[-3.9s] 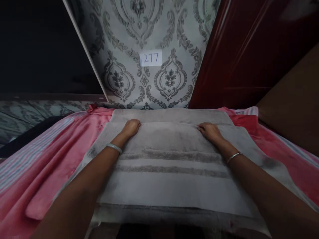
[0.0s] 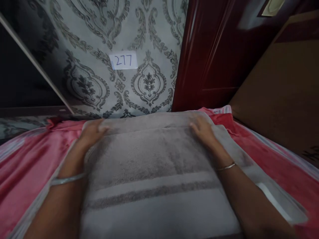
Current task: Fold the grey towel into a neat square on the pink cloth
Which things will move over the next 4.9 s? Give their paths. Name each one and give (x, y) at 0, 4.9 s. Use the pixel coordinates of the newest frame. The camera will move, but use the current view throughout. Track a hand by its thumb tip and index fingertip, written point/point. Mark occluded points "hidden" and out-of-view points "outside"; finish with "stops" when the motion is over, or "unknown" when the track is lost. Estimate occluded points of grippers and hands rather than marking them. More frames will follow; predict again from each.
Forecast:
grey towel with white label: (155, 176) (144, 178)
right hand: (189, 124)/(190, 116) (243, 174)/(238, 167)

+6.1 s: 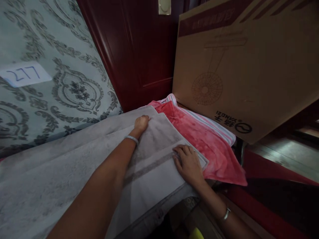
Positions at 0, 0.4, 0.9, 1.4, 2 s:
grey towel with white label: (100, 174) (92, 179) (83, 181) (94, 174) (111, 181)

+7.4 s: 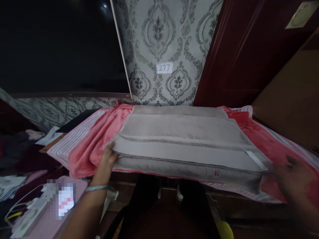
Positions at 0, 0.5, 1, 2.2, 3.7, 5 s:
grey towel with white label: (185, 136) (199, 137) (197, 134) (201, 140) (205, 139) (197, 142)
right hand: (269, 157)/(279, 152) (203, 141)/(200, 140) (190, 138)/(188, 137) (190, 129)/(189, 122) (178, 127)/(178, 120) (159, 122)/(164, 120)

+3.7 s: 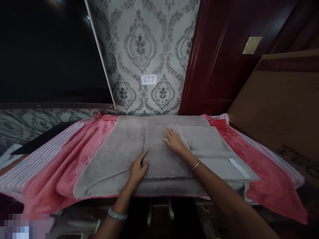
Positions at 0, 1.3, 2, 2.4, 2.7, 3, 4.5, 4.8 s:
grey towel with white label: (192, 151) (183, 153) (168, 153) (157, 154) (160, 153) stops
left hand: (147, 162)/(147, 151) (148, 168)/(151, 156) (122, 159)/(127, 146) (106, 174)/(112, 165) (123, 164)/(122, 153) (130, 167)/(129, 155) (148, 137)/(146, 130) (149, 135)/(151, 129)
right hand: (166, 139)/(165, 132) (146, 134)/(151, 132) (134, 117)/(136, 113) (122, 154)/(121, 146) (143, 145)/(144, 137) (152, 152)/(152, 143) (147, 177)/(147, 161) (148, 178)/(146, 162)

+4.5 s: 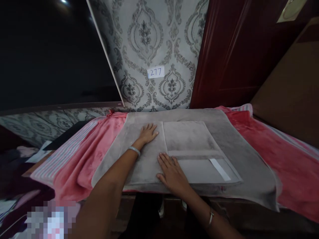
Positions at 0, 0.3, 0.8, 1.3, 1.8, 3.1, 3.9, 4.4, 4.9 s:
grey towel with white label: (172, 150) (172, 150) (172, 150) (172, 150) (172, 150) (172, 150) (167, 145) (168, 148) (155, 147)
left hand: (157, 132)/(155, 126) (158, 130)/(160, 125) (143, 127)/(144, 123) (141, 130)/(139, 126) (141, 130)/(139, 126) (141, 129)/(142, 127) (165, 145)/(165, 136) (165, 146)/(165, 138) (149, 138)/(152, 138)
right hand: (158, 173)/(157, 158) (159, 174)/(156, 158) (156, 144)/(153, 137) (148, 133)/(152, 127) (158, 135)/(159, 128) (173, 195)/(162, 177) (221, 154)/(217, 147) (209, 141)/(203, 137) (142, 153)/(140, 149)

